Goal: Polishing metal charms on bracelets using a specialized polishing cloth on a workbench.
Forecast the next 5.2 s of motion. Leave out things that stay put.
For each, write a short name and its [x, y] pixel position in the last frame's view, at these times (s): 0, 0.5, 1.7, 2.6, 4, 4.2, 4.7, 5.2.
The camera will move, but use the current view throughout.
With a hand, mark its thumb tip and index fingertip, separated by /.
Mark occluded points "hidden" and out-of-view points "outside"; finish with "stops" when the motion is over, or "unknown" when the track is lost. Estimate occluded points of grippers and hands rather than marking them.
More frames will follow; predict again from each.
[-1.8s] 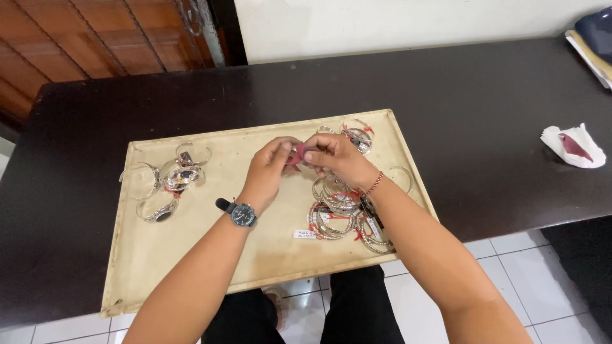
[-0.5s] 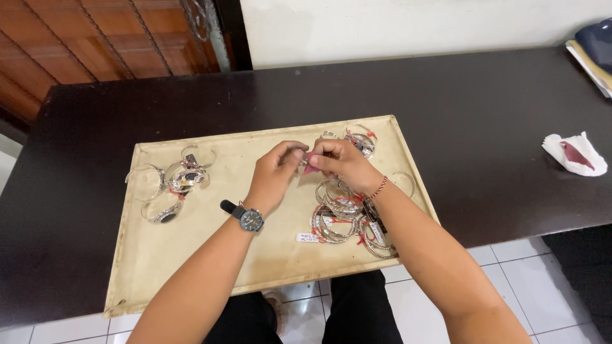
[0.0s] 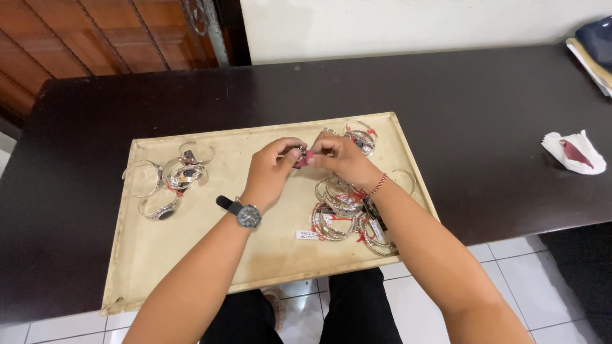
pink polishing cloth: [305, 159] [310, 154] [314, 148] [314, 148] [315, 145] [310, 157] [320, 144] [315, 152]
left hand: [298, 148]/[305, 145] [297, 147]/[303, 142] [287, 142]/[297, 138] [286, 141]/[295, 136] [292, 146]/[298, 140] [302, 151]/[307, 146] [293, 144]/[301, 139] [302, 148]/[305, 143]
right hand: [309, 160]/[312, 159] [312, 155]/[314, 156] [314, 146]/[313, 149] [316, 147]/[312, 152] [316, 146]/[316, 152] [311, 153]/[309, 157] [321, 143]/[322, 153] [315, 153]/[317, 156]

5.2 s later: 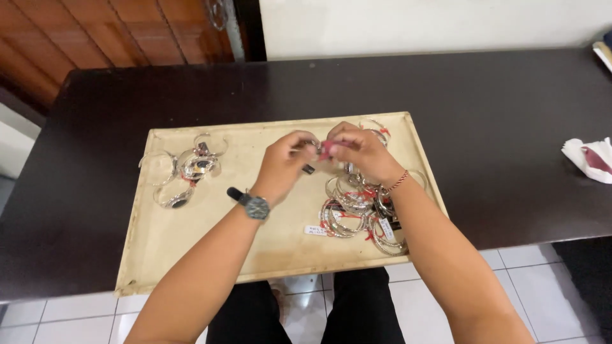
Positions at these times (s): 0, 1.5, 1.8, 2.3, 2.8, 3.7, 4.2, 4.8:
pink polishing cloth: [328, 149] [333, 137] [337, 128] [329, 134] [337, 149] [323, 156] [320, 153] [326, 159]
silver bracelet with tags: [316, 151] [317, 146] [319, 140] [307, 139] [316, 163] [317, 157] stops
left hand: [315, 144]/[318, 139] [306, 139]/[312, 133] [302, 135]/[311, 130] [292, 132]/[307, 130] [307, 141]/[311, 157] [316, 154]/[322, 155] [314, 145]/[314, 145] [308, 139]/[317, 148]
right hand: [327, 150]/[329, 153] [334, 138]/[334, 143] [340, 135]/[340, 136] [344, 135]/[338, 127] [340, 156]/[334, 140] [324, 154]/[326, 142] [320, 153]/[319, 150] [323, 151]/[318, 150]

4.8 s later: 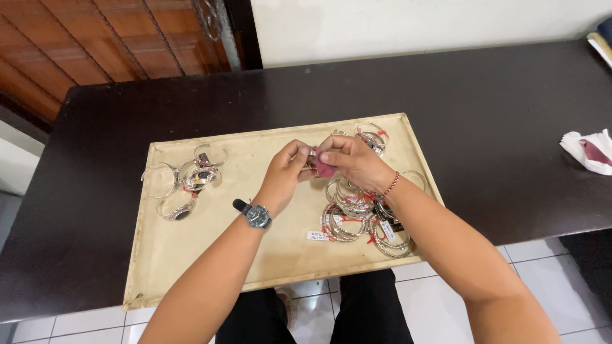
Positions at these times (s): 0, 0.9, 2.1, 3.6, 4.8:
left hand: [305, 146]/[314, 154] [309, 151]/[314, 166] [307, 146]/[318, 160] [310, 153]/[320, 164] [310, 153]/[319, 167]
right hand: [320, 157]/[315, 156] [316, 159]/[321, 163] [318, 158]/[323, 161] [319, 156]/[324, 168] [319, 153]/[322, 166]

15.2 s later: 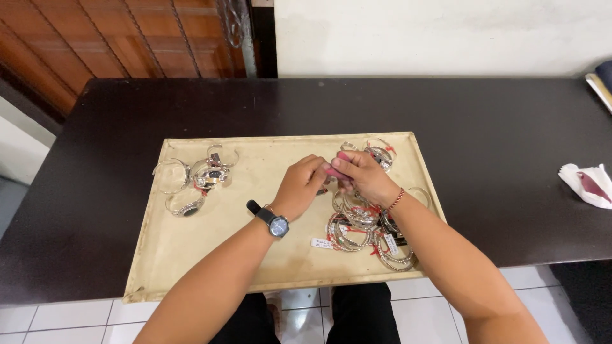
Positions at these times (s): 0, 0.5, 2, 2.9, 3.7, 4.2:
left hand: [327, 162]/[330, 176] [325, 160]/[329, 173] [317, 156]/[324, 169] [315, 157]/[325, 168] [316, 153]/[326, 165] [311, 151]/[322, 157]

